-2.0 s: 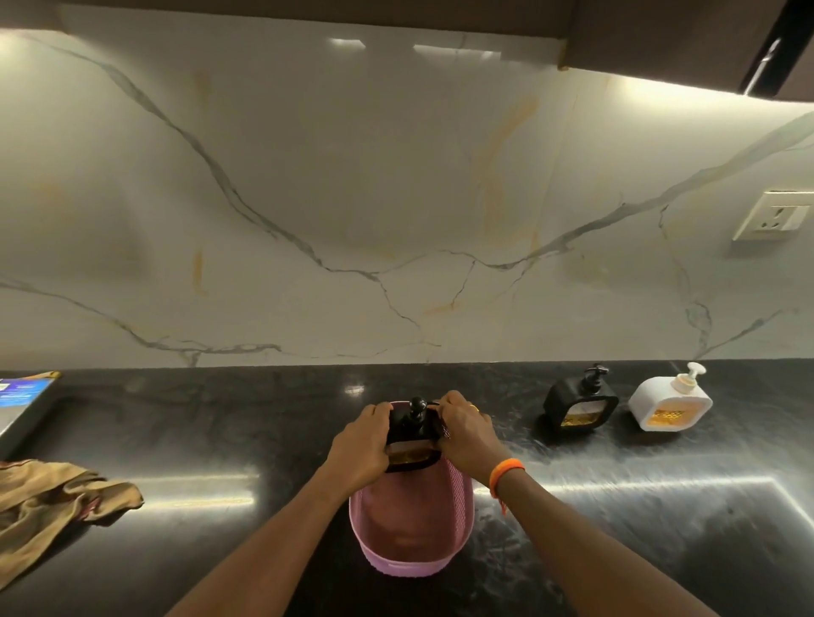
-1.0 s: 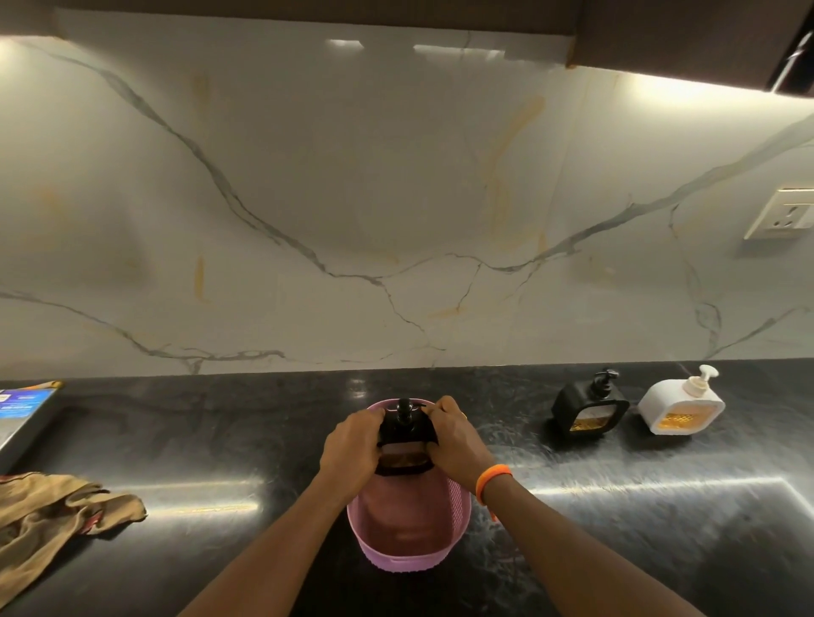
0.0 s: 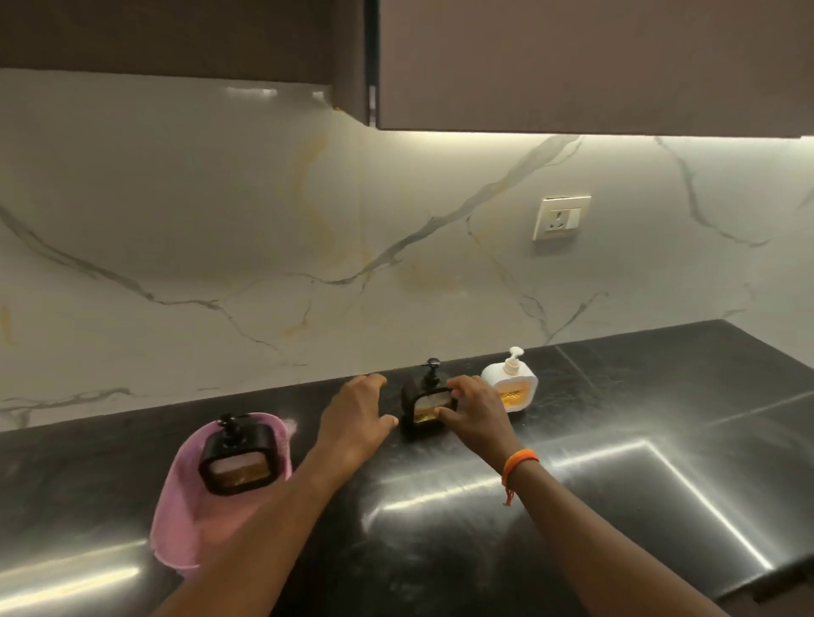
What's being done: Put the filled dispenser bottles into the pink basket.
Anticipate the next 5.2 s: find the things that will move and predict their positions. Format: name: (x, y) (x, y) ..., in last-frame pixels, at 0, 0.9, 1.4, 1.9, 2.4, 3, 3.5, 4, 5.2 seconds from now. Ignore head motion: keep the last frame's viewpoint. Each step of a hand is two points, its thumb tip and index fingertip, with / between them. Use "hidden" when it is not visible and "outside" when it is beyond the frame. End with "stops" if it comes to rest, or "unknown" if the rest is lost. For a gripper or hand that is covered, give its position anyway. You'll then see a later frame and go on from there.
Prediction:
white square pump dispenser: (510, 384) (509, 386) (499, 390) (497, 393) (501, 386) (498, 384) (472, 404) (415, 426) (248, 470)
left hand: (399, 414)/(384, 372) (515, 393)/(498, 366) (507, 389)/(487, 358) (511, 387)/(499, 360) (510, 376)/(506, 355) (500, 381)/(499, 357) (464, 405)/(464, 379) (409, 434)/(402, 396) (217, 475)/(221, 445)
right hand: (437, 408)/(446, 385) (539, 391)/(543, 369) (525, 394)/(524, 364) (523, 385)/(517, 360) (531, 376)/(523, 356) (523, 377)/(517, 353) (493, 403)/(489, 373) (439, 429)/(432, 391) (243, 462)/(252, 431)

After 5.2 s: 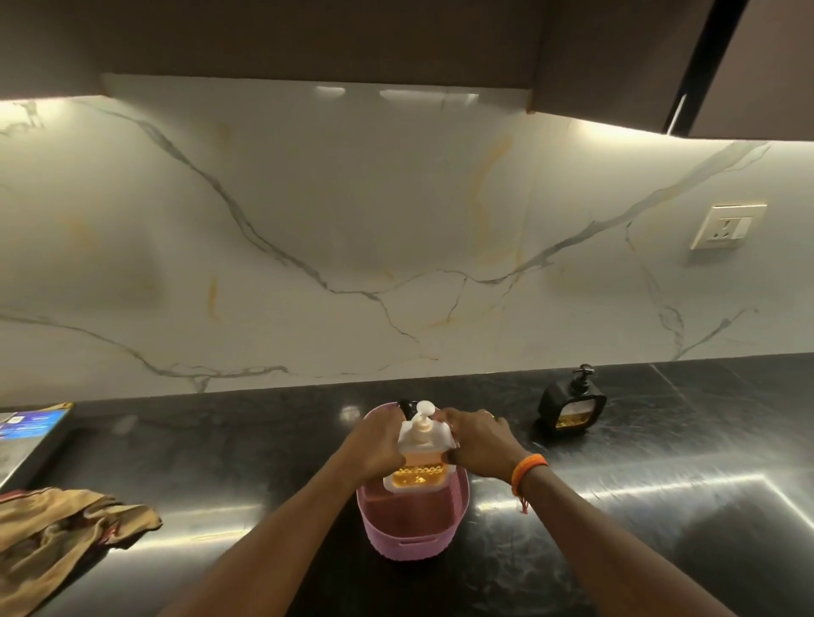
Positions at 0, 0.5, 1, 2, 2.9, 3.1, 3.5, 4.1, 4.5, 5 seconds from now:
white square pump dispenser: (422, 455) (415, 472) (415, 471) (408, 469) stops
black square pump dispenser: (572, 405) (572, 405) (572, 405) (572, 405) (572, 405) (580, 405) (573, 402) (582, 397) (576, 410) (512, 448)
left hand: (411, 457)/(410, 429) (404, 467)/(403, 445) (409, 467)/(403, 444) (492, 424)/(496, 392) (582, 420)/(566, 392) (578, 413)/(561, 384) (578, 412)/(568, 387) (578, 401)/(582, 386) (572, 416)/(573, 394) (502, 451)/(502, 417)
right hand: (433, 447)/(434, 419) (434, 462)/(427, 436) (435, 466)/(427, 436) (546, 439)/(554, 414) (625, 428)/(624, 407) (614, 419)/(615, 389) (602, 402)/(584, 374) (608, 394)/(591, 371) (606, 409)/(589, 389) (542, 443)/(530, 424)

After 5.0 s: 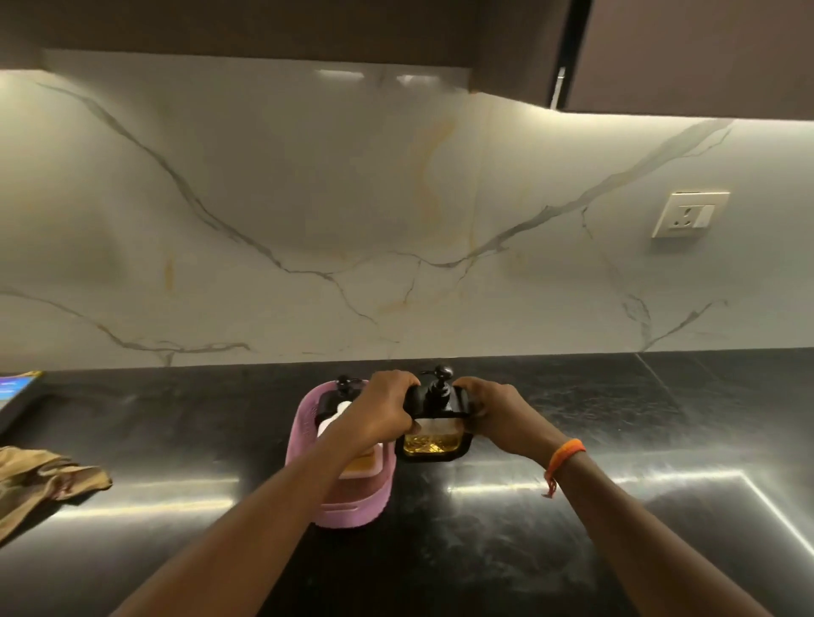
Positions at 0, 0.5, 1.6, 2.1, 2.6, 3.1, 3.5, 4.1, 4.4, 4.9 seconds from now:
black square pump dispenser: (336, 402) (336, 402) (336, 402) (336, 402) (377, 404) (501, 399) (560, 415) (563, 424) stops
white square pump dispenser: (351, 445) (351, 445) (351, 445) (351, 445) (384, 432) (515, 429) (577, 446) (578, 456) (574, 451) (574, 451)
black square pump dispenser: (435, 424) (370, 441) (348, 470) (344, 471) (388, 468) (536, 474) (607, 489) (607, 503) (601, 492) (601, 492)
pink plastic basket: (341, 463) (341, 463) (341, 463) (343, 459) (382, 462) (518, 459) (583, 476) (582, 485) (574, 469) (574, 469)
left hand: (420, 426)/(426, 394) (349, 447)/(359, 410) (329, 481)/(333, 465) (304, 444)/(294, 440) (340, 458)/(340, 461) (479, 457)/(486, 460) (549, 477)/(559, 480) (566, 480)/(568, 484) (583, 459)/(558, 440) (790, 449)/(744, 411)
right hand: (461, 419)/(452, 401) (394, 442)/(383, 415) (370, 475)/(367, 452) (384, 442)/(391, 445) (439, 448)/(431, 461) (594, 454)/(591, 468) (660, 469)/(656, 483) (653, 476)/(650, 478) (670, 460)/(676, 462) outside

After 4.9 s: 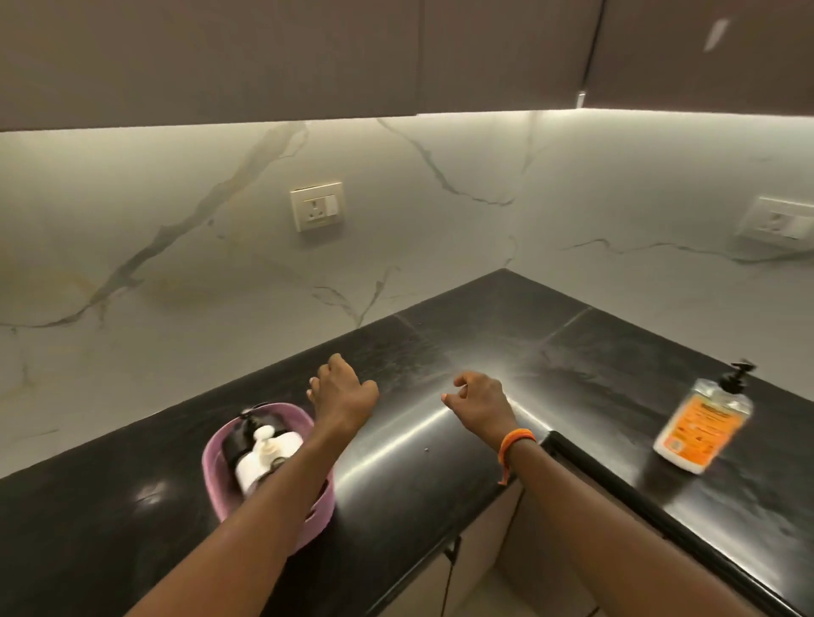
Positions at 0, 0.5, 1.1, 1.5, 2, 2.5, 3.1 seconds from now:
clear pump bottle with orange label: (702, 425) (702, 425) (679, 427) (619, 375) (475, 369) (374, 404) (367, 415)
left hand: (375, 384)/(350, 366) (628, 375)/(610, 352) (719, 402)/(721, 382) (654, 353)/(652, 334) (482, 348)/(474, 331) (367, 385)/(355, 373) (357, 399)/(345, 384)
right hand: (452, 392)/(464, 383) (670, 380)/(683, 365) (707, 408)/(726, 381) (645, 363)/(658, 334) (488, 367)/(490, 332) (381, 404)/(373, 367) (372, 414)/(362, 376)

